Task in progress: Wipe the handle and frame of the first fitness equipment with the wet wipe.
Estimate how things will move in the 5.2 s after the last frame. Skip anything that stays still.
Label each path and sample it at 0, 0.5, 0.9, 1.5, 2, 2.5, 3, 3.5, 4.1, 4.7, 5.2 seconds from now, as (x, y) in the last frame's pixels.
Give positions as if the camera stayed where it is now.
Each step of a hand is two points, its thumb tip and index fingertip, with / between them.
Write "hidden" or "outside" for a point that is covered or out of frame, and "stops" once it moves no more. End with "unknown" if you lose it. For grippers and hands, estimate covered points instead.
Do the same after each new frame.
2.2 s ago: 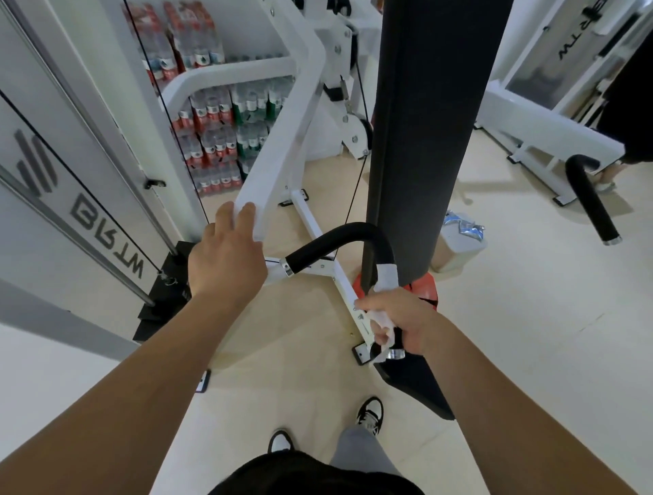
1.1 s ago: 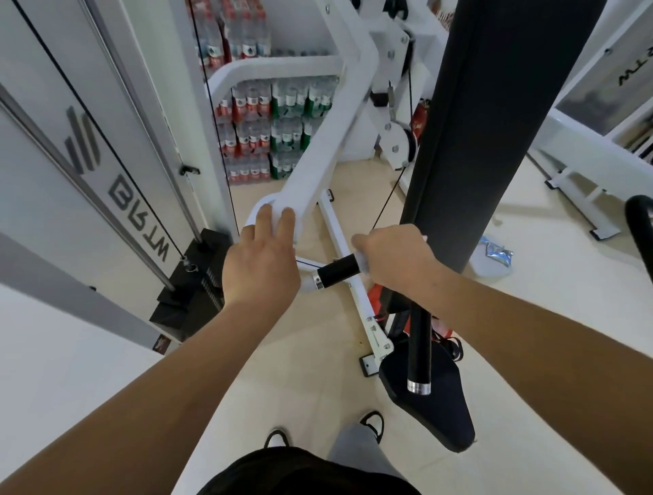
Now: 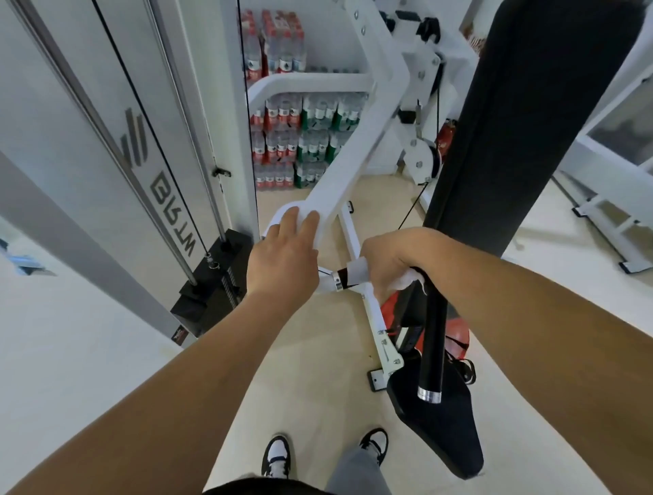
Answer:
white wet wipe: (359, 272) (412, 261) (424, 312) (464, 294) (334, 295) (340, 281) (429, 287) (420, 413) outside outside (526, 463)
left hand: (311, 246)/(310, 210) (312, 249)/(311, 213) (311, 248)/(309, 214) (310, 249)/(309, 214) (309, 250)/(310, 213) (313, 246)/(312, 212) (313, 250)/(312, 216) (364, 364)/(384, 327) outside outside (519, 470)/(525, 475)
right hand: (381, 296)/(383, 283) (405, 277)/(405, 273) (403, 301)/(407, 304) (480, 281)/(472, 279) (332, 322)/(330, 279) (366, 271)/(372, 276) (414, 298)/(419, 303) (403, 415)/(403, 431) outside outside (525, 459)/(523, 457)

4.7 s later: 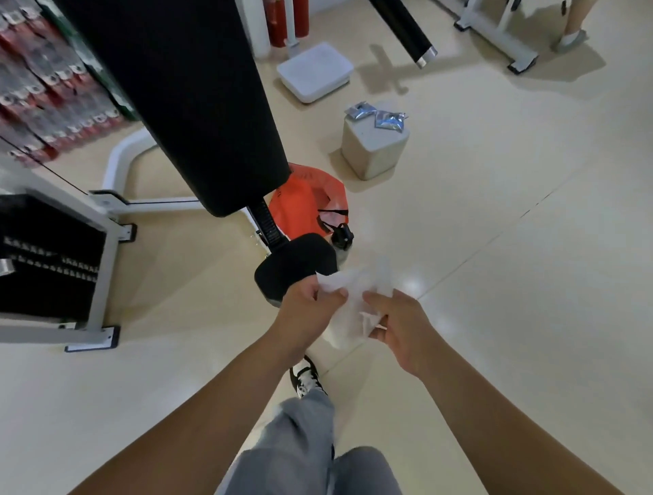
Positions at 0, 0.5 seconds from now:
white wet wipe: (354, 300) (375, 292)
left hand: (346, 290)/(340, 300) (368, 300)/(374, 302)
right hand: (364, 299)/(359, 293) (374, 288)/(376, 287)

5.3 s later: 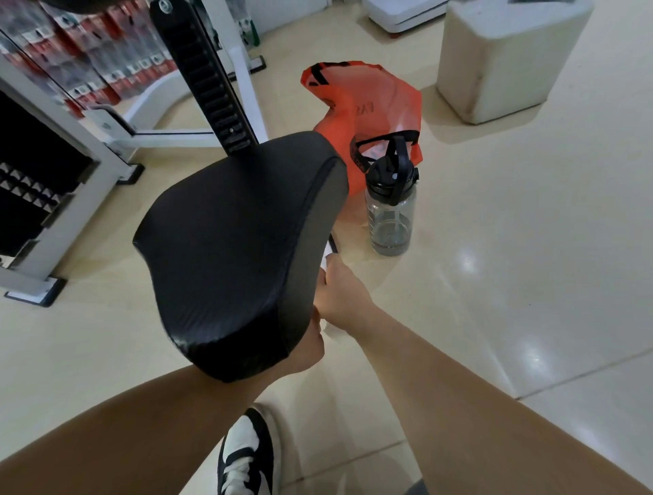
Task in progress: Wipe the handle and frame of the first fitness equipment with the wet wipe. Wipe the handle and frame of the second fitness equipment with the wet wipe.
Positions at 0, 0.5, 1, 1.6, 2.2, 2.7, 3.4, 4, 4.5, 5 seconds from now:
white wet wipe: (325, 257) (326, 278) (324, 276) (393, 262) hidden hidden hidden hidden hidden hidden
left hand: (315, 319)/(314, 309) (323, 330)/(326, 335) (312, 329)/(318, 339) (406, 402)/(418, 395) unknown
right hand: (310, 268)/(318, 272) (321, 283)/(326, 289) (316, 285)/(326, 285) (397, 251)/(389, 275) unknown

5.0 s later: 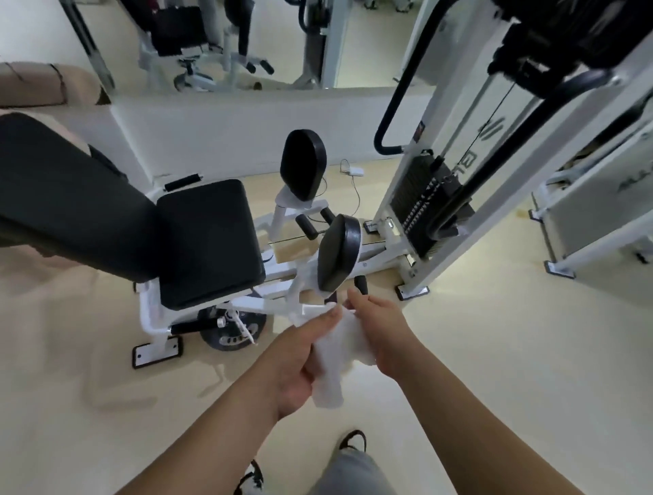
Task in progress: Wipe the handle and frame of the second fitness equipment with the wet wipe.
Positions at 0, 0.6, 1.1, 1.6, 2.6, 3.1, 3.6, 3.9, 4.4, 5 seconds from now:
white wet wipe: (337, 349) (470, 252) (478, 171) (559, 78) (573, 98) (565, 103) (597, 73) (563, 99) (609, 60) (608, 76)
left hand: (344, 314)/(347, 317) (481, 221)/(457, 230) (482, 144)/(472, 153) (564, 72)/(568, 96) (599, 66)/(598, 79) (589, 66)/(587, 82) (594, 85)/(582, 75) (593, 72)/(587, 79) (615, 59)/(594, 75) (601, 75)/(591, 77)
right hand: (345, 289)/(341, 310) (480, 234)/(482, 247) (519, 161)/(510, 173) (600, 86)/(596, 99) (630, 56)/outside stops

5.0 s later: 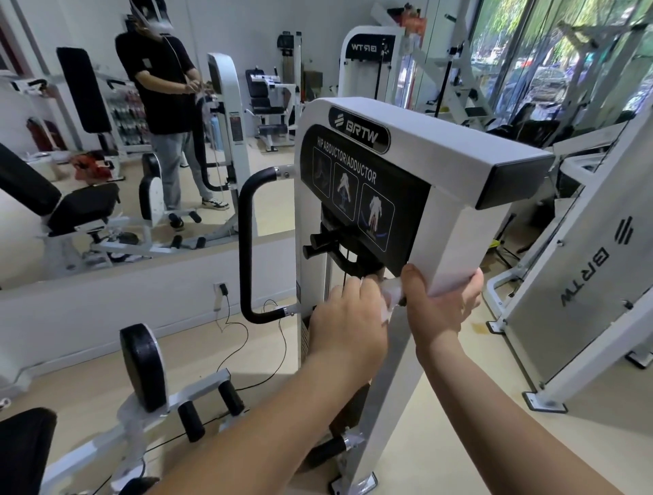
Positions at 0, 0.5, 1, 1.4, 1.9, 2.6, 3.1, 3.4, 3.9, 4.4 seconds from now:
white wet wipe: (386, 296) (313, 325) (362, 301) (354, 348) (392, 296) (380, 336) (274, 343) (289, 267) (309, 352) (339, 367)
left hand: (373, 299)/(368, 296) (307, 299)/(313, 313) (365, 286)/(361, 300) (364, 266)/(368, 295) (385, 287)/(378, 290) (384, 316)/(385, 279) (256, 367)/(267, 368) (318, 272)/(301, 250) (315, 348)/(309, 324) (320, 304)/(342, 344)
right hand: (410, 267)/(476, 264) (391, 321)/(398, 279) (390, 308)/(386, 277) (398, 308)/(385, 276) (395, 297)/(385, 276) (395, 300)/(388, 276) (397, 307)/(387, 276) (395, 305)/(386, 275) (395, 304)/(385, 276) (392, 309)/(384, 275)

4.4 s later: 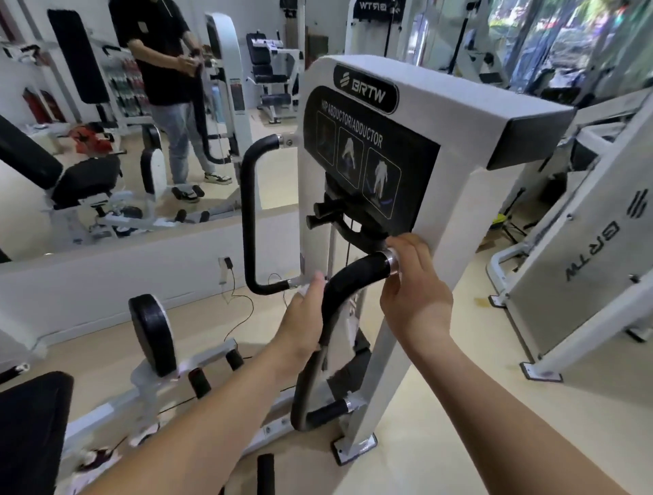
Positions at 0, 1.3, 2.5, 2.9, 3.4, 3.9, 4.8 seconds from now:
white wet wipe: (342, 332) (297, 288) (317, 333) (315, 357) (322, 371) (321, 358) (309, 335)
left hand: (323, 271)/(345, 310) (295, 258)/(305, 281) (347, 325)/(332, 329) (338, 358)/(334, 354) (344, 334)/(333, 328) (316, 314)/(323, 325) (293, 321)/(295, 310)
right hand: (395, 276)/(388, 243) (390, 272)/(386, 244) (373, 314)/(403, 263) (329, 381)/(322, 366) (327, 371)/(319, 357) (347, 356)/(347, 351) (329, 342)/(308, 329)

